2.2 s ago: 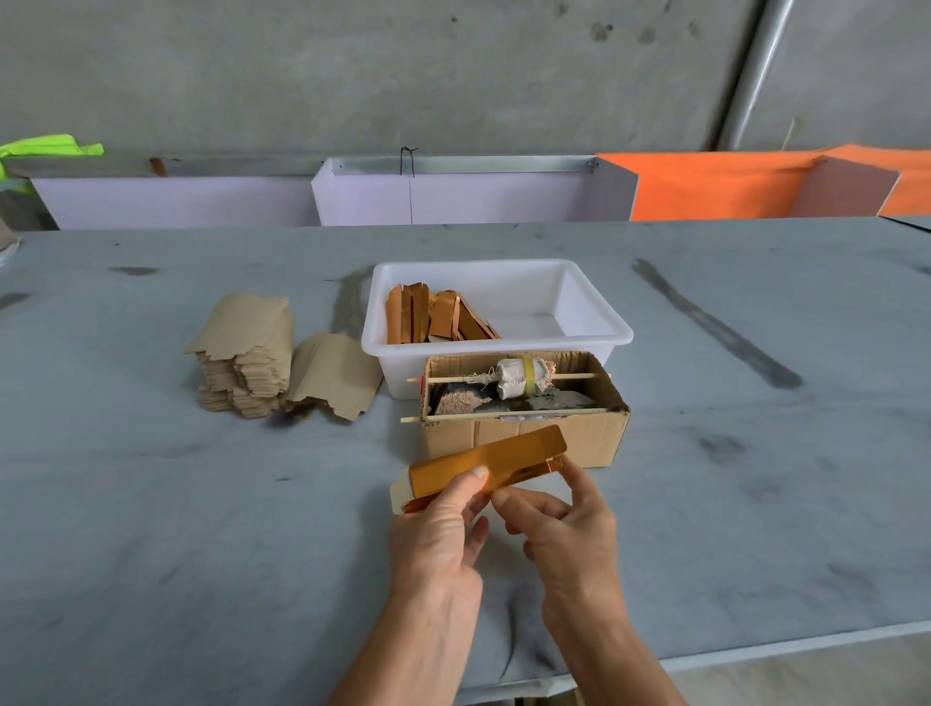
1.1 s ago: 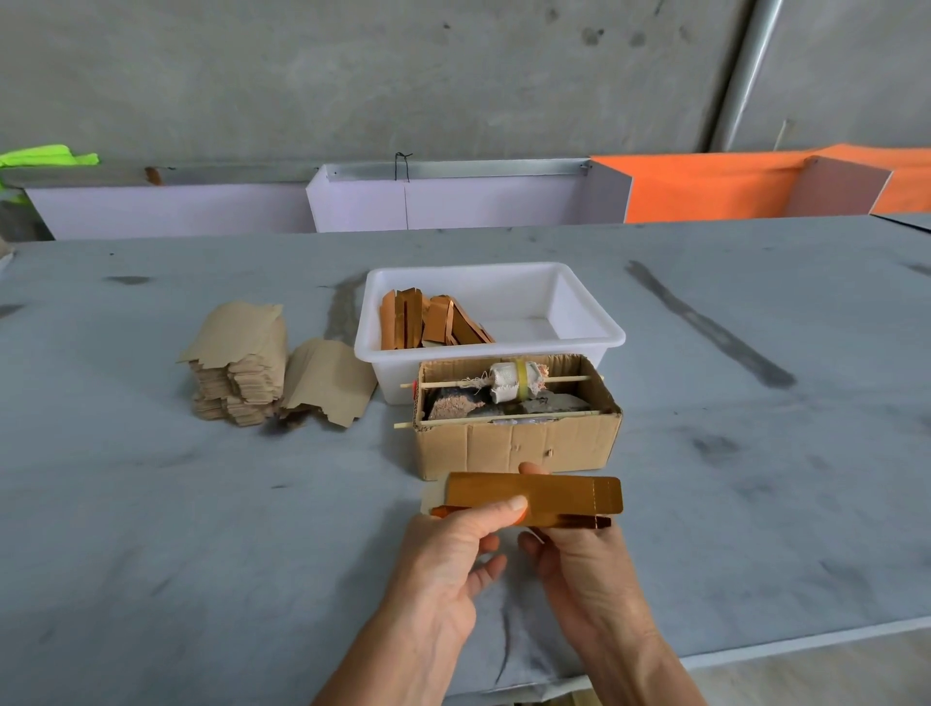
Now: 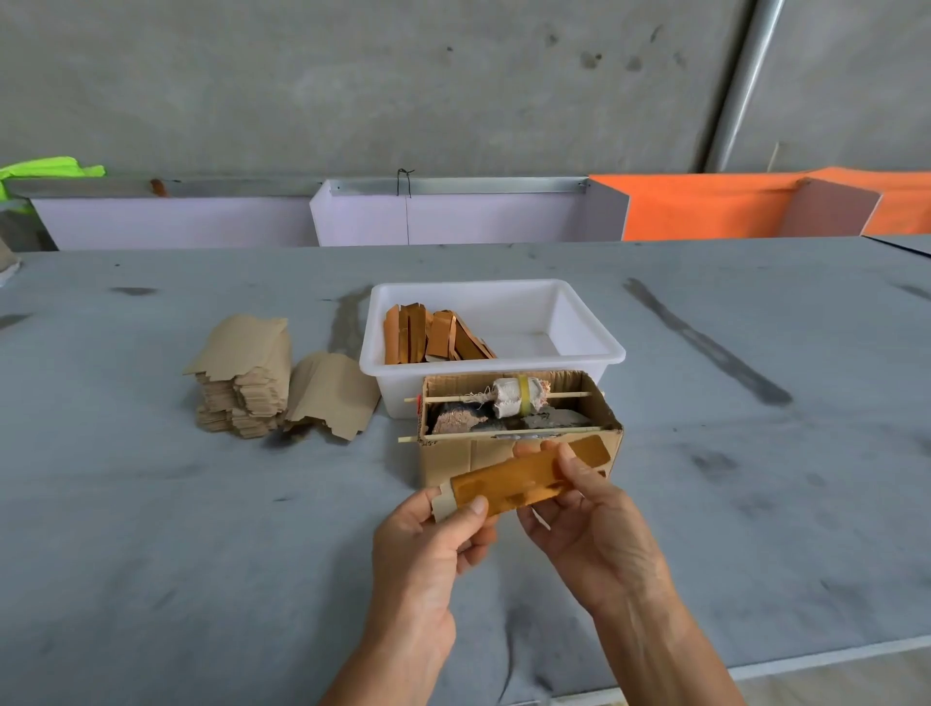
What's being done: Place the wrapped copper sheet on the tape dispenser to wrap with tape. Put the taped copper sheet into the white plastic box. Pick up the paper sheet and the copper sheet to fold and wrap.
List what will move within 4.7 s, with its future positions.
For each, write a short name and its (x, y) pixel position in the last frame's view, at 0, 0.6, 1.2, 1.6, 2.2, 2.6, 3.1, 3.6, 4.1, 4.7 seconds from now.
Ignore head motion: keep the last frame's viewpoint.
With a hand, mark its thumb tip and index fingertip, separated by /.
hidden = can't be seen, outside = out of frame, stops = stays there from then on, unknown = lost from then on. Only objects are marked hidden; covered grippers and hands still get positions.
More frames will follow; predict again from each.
copper foil cardboard sheet: (521, 479) (499, 411) (445, 310) (446, 329) (437, 331) stops
copper foil cardboard sheet: (335, 393) (335, 393) (335, 393) (335, 393) (335, 393) (344, 380) (348, 381) (411, 406) (488, 460) (508, 527)
left hand: (483, 501)/(478, 494) (453, 433)/(457, 434) (424, 343)/(419, 327) (397, 348)/(398, 325) (341, 441)/(344, 421) (316, 465)/(313, 446) (316, 413)/(289, 404) (346, 377)/(336, 364) (426, 460)/(431, 466) (474, 544)/(468, 549)
right hand: (548, 451)/(533, 446) (506, 413)/(502, 420) (466, 338)/(462, 337) (466, 336)/(470, 332) (323, 368)/(323, 365) (348, 425)/(337, 413) (359, 341)/(366, 363) (434, 364)/(435, 357) (534, 454)/(536, 455) (548, 550)/(555, 551)

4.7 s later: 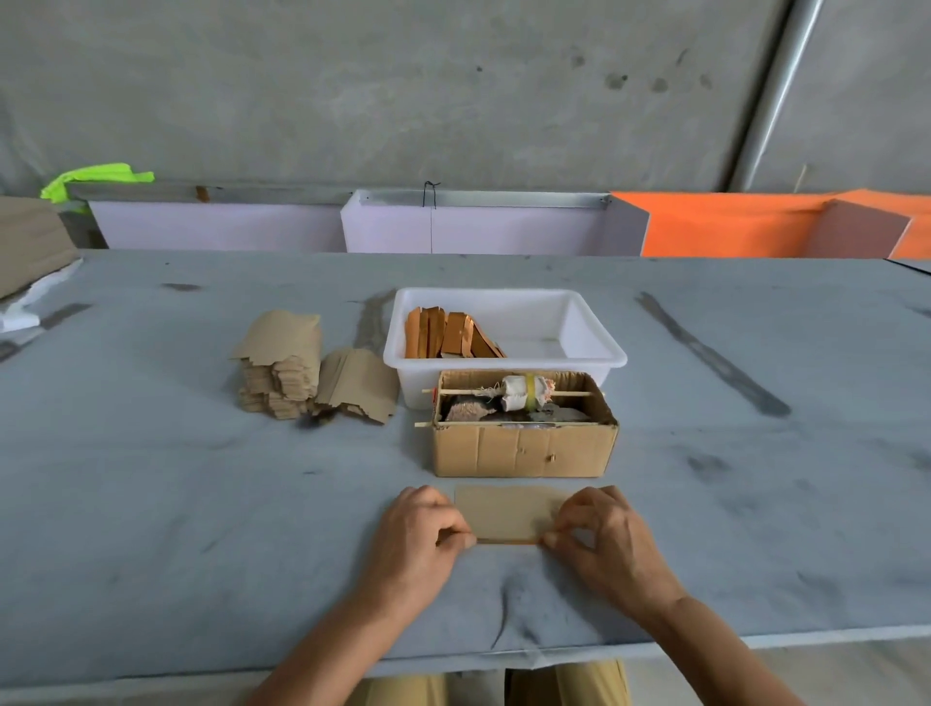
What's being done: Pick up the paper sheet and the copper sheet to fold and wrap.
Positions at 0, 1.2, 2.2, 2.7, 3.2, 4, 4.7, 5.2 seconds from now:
left hand: (476, 521)/(471, 526) (470, 578)/(486, 569) (485, 490)/(481, 476) (498, 507)/(481, 485) (487, 481)/(484, 485) (473, 531)/(473, 531) (462, 494)/(481, 483) (469, 529)/(473, 533)
right hand: (543, 531)/(550, 534) (548, 585)/(529, 575) (542, 494)/(532, 481) (536, 516)/(531, 496) (538, 507)/(527, 480) (559, 534)/(550, 541) (582, 539)/(552, 526) (575, 503)/(557, 485)

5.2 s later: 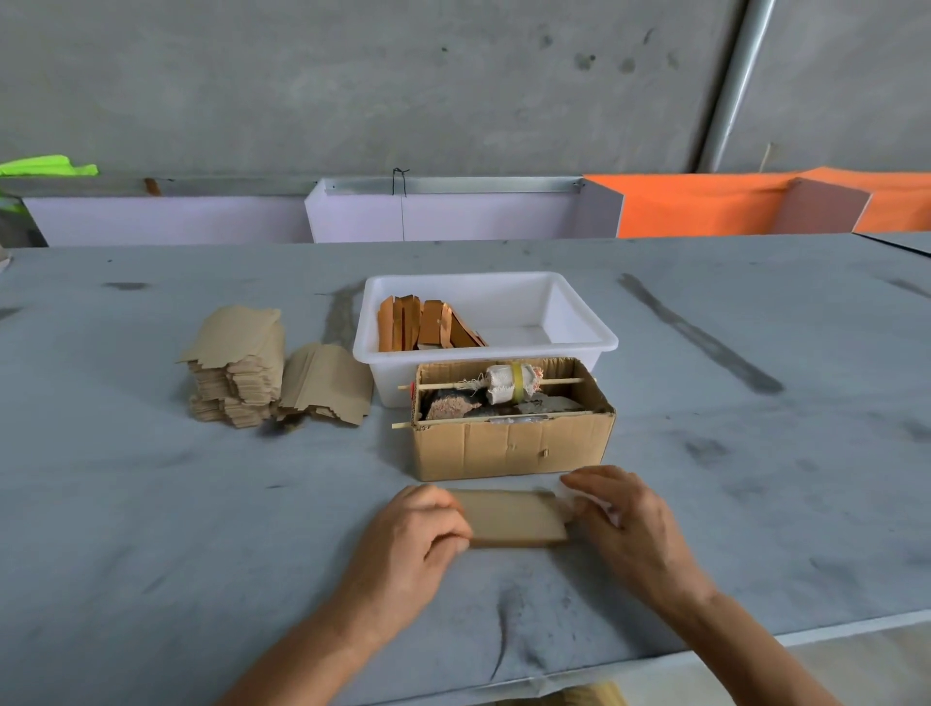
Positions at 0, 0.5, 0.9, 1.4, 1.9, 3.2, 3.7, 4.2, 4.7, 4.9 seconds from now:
copper foil cardboard sheet: (511, 518) (525, 494) (524, 470) (517, 453) (518, 444) (517, 453) (523, 458) (548, 468) (540, 480) (532, 478)
left hand: (463, 536)/(469, 540) (472, 505)/(475, 498) (490, 483)/(483, 482) (484, 466)/(479, 468) (475, 454)/(475, 465) (513, 468)/(480, 446) (474, 460)/(487, 461) (520, 477)/(509, 483) (507, 497)/(504, 481) (513, 508)/(502, 471)
right hand: (579, 498)/(558, 480) (564, 508)/(557, 513) (566, 485)/(558, 495) (562, 473)/(558, 481) (561, 464)/(557, 470) (524, 481)/(540, 485) (563, 468)/(556, 474) (575, 481)/(561, 474) (536, 511)/(525, 497) (534, 512)/(521, 498)

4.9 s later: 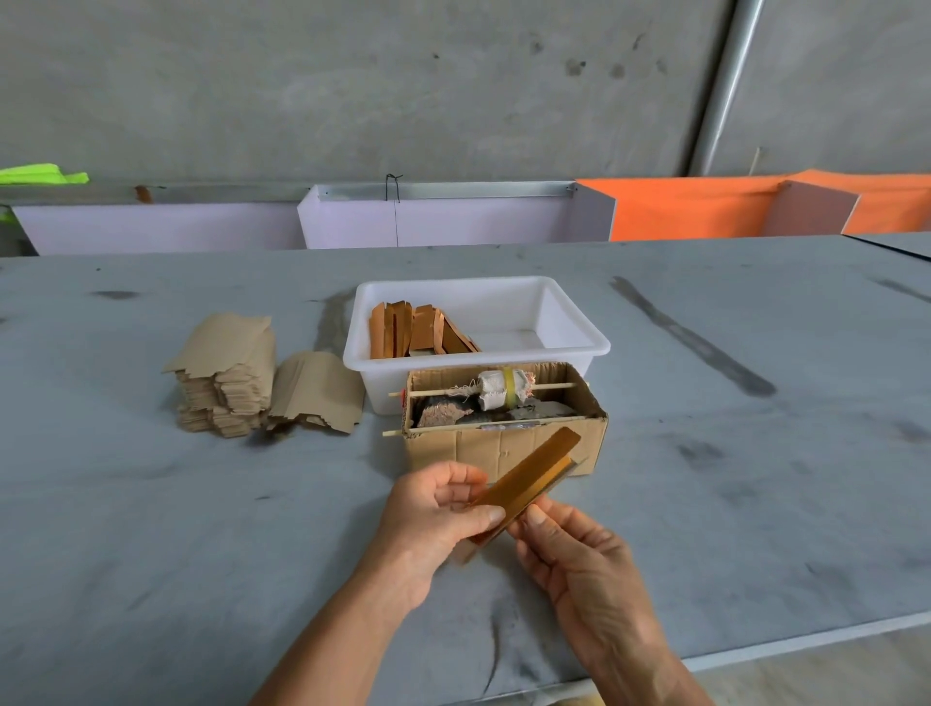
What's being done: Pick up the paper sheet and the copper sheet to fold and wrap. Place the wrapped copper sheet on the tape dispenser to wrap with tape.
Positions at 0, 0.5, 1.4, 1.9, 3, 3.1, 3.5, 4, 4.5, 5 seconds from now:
copper foil cardboard sheet: (521, 486) (526, 471) (500, 480) (483, 475) (485, 477) (484, 476) (493, 470) (491, 458) stops
left hand: (502, 517)/(490, 480) (528, 517)/(514, 483) (494, 497)/(487, 491) (477, 490)/(467, 487) (475, 489)/(469, 483) (475, 491)/(469, 484) (492, 476)/(483, 480) (485, 469)/(475, 454) stops
right hand: (523, 521)/(509, 507) (516, 496)/(519, 511) (506, 496)/(516, 501) (554, 405)/(542, 405) (516, 406)/(533, 393) (514, 406)/(529, 391) (517, 402)/(528, 391) (521, 412)/(530, 392) (526, 423)/(548, 389) (522, 443)/(550, 416)

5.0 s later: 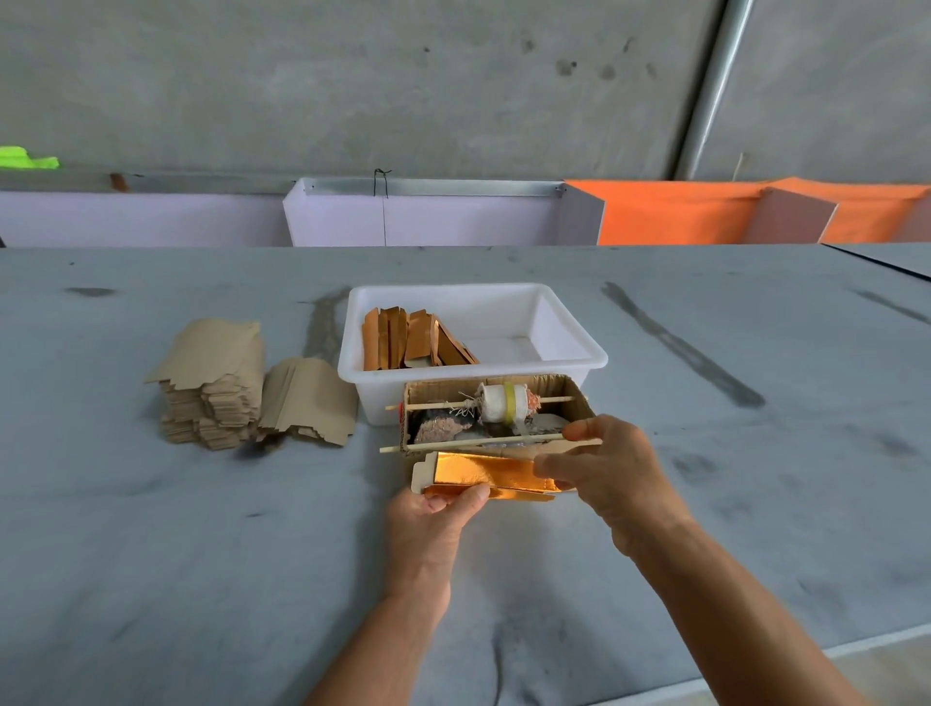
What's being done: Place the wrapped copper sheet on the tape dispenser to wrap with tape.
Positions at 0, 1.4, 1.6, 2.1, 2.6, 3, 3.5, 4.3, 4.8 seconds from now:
copper foil cardboard sheet: (489, 476) (482, 474) (474, 479) (465, 484) (464, 484) (464, 485) (463, 483) (448, 505) (454, 488)
left hand: (486, 485)/(471, 476) (482, 485)/(474, 489) (474, 488)/(471, 488) (468, 492)/(465, 492) (470, 494)/(465, 493) (471, 493)/(470, 496) (467, 493)/(468, 485) (474, 491)/(451, 487) (467, 471)/(458, 483)
right hand: (525, 464)/(553, 435) (508, 499)/(528, 482) (494, 501)/(505, 484) (481, 512)/(486, 490) (482, 511)/(481, 488) (479, 512)/(476, 484) (474, 522)/(476, 484) (471, 528)/(484, 464) (470, 515)/(520, 473)

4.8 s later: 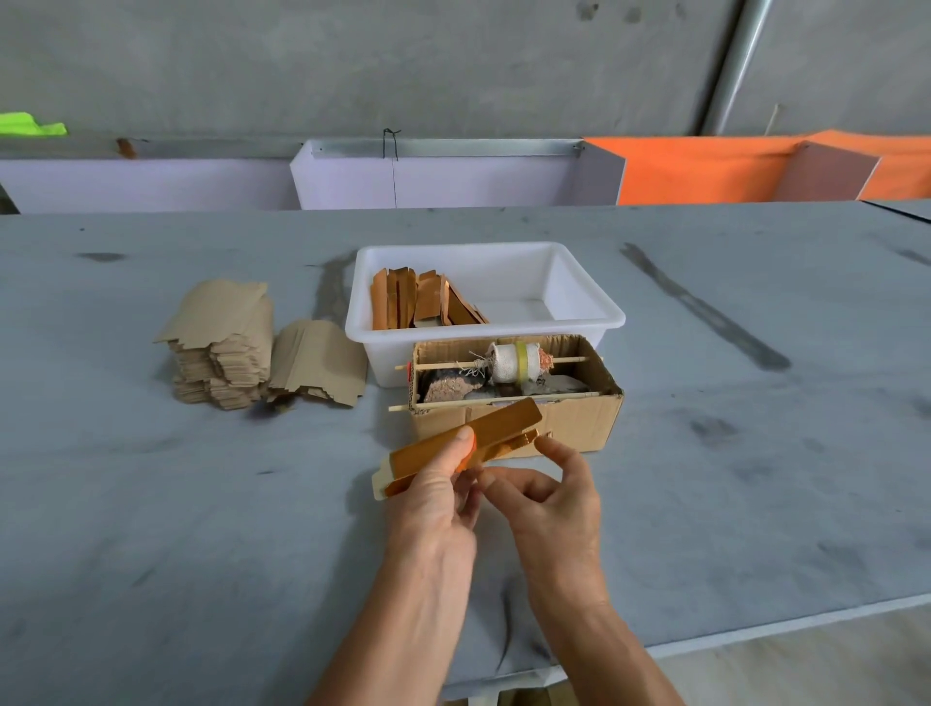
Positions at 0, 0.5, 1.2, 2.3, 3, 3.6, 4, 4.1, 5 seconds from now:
copper foil cardboard sheet: (463, 445) (486, 465) (507, 491) (496, 450) (543, 465) (510, 364) (474, 304) (473, 292) (469, 300)
left hand: (476, 429)/(466, 441) (497, 456)/(478, 459) (525, 491)/(510, 490) (497, 461)/(475, 439) (481, 475)/(494, 486) (484, 405)/(479, 389) (451, 336)/(446, 324) (452, 322)/(445, 310) (372, 376)/(368, 350)
right hand: (479, 472)/(530, 431) (485, 482)/(525, 405) (518, 487)/(567, 418) (510, 477)/(525, 475) (542, 473)/(557, 442) (509, 363)/(511, 355) (479, 303)/(483, 308) (478, 294)/(480, 300) (366, 278)/(371, 298)

